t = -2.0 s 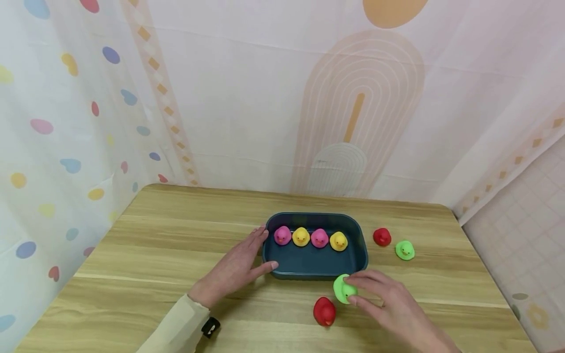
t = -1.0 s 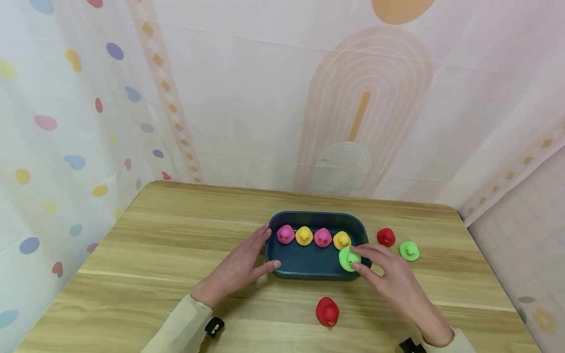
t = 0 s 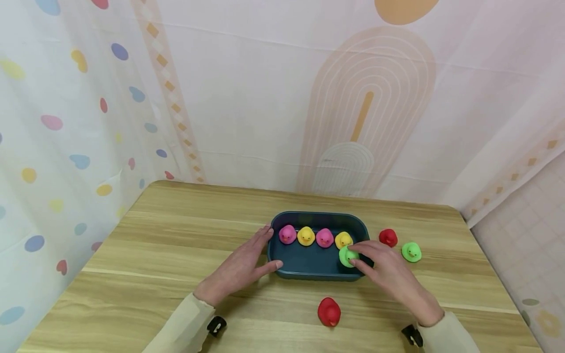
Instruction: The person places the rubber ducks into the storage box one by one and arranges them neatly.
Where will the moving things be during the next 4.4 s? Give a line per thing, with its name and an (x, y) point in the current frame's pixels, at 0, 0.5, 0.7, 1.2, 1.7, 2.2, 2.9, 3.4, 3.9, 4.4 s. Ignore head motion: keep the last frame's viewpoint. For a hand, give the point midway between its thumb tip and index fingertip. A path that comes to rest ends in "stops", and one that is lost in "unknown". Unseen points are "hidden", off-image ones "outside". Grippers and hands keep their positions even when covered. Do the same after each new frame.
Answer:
right hand: (335, 256) (334, 259) (334, 260) (333, 261) (332, 261) (333, 256) (322, 289) (316, 307) (314, 315) (313, 314)

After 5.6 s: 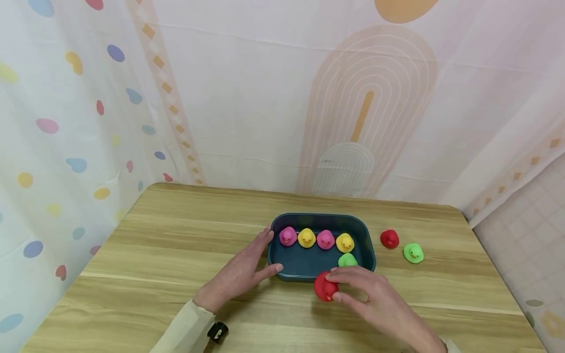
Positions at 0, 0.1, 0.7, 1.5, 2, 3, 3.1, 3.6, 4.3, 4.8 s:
red rubber duck: (326, 286) (326, 284) (332, 262) (330, 257) (328, 261) stops
right hand: (315, 285) (315, 283) (321, 260) (318, 256) (315, 259) (314, 260) (314, 260) (325, 253) (359, 247) (376, 240)

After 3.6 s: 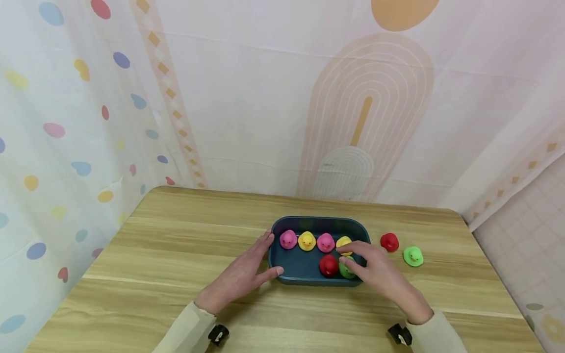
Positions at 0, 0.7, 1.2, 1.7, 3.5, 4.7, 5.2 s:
red rubber duck: (389, 242) (389, 242) (389, 242) (389, 242) (388, 240) (381, 236) (371, 240)
right hand: (325, 256) (358, 249) (375, 243) (379, 236) (377, 235) (373, 235) (362, 238)

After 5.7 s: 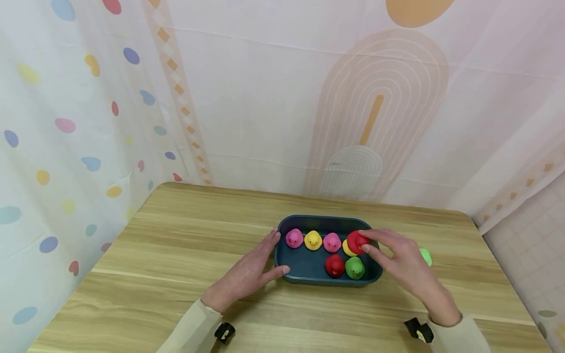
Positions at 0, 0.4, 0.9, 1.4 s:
red rubber duck: (358, 242) (343, 248) (330, 254) hidden
right hand: (346, 241) (332, 246) (317, 252) unknown

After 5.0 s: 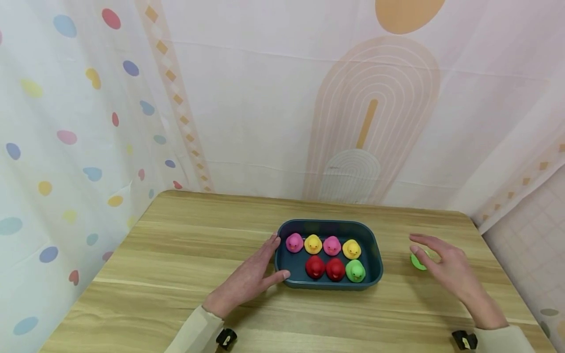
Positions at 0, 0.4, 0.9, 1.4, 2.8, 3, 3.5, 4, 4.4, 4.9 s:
green rubber duck: (420, 260) (420, 260) (420, 260) (421, 261) (395, 237) (389, 235) (376, 232) (363, 231) (350, 232) hidden
right hand: (396, 241) (400, 247) (403, 255) (407, 259) (384, 237) (379, 234) (367, 230) (355, 229) (341, 233) unknown

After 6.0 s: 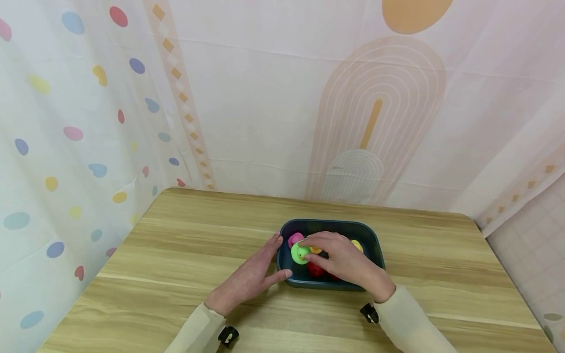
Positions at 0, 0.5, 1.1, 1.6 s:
green rubber duck: (301, 253) (297, 259) (296, 263) hidden
right hand: (289, 252) (284, 257) (283, 263) unknown

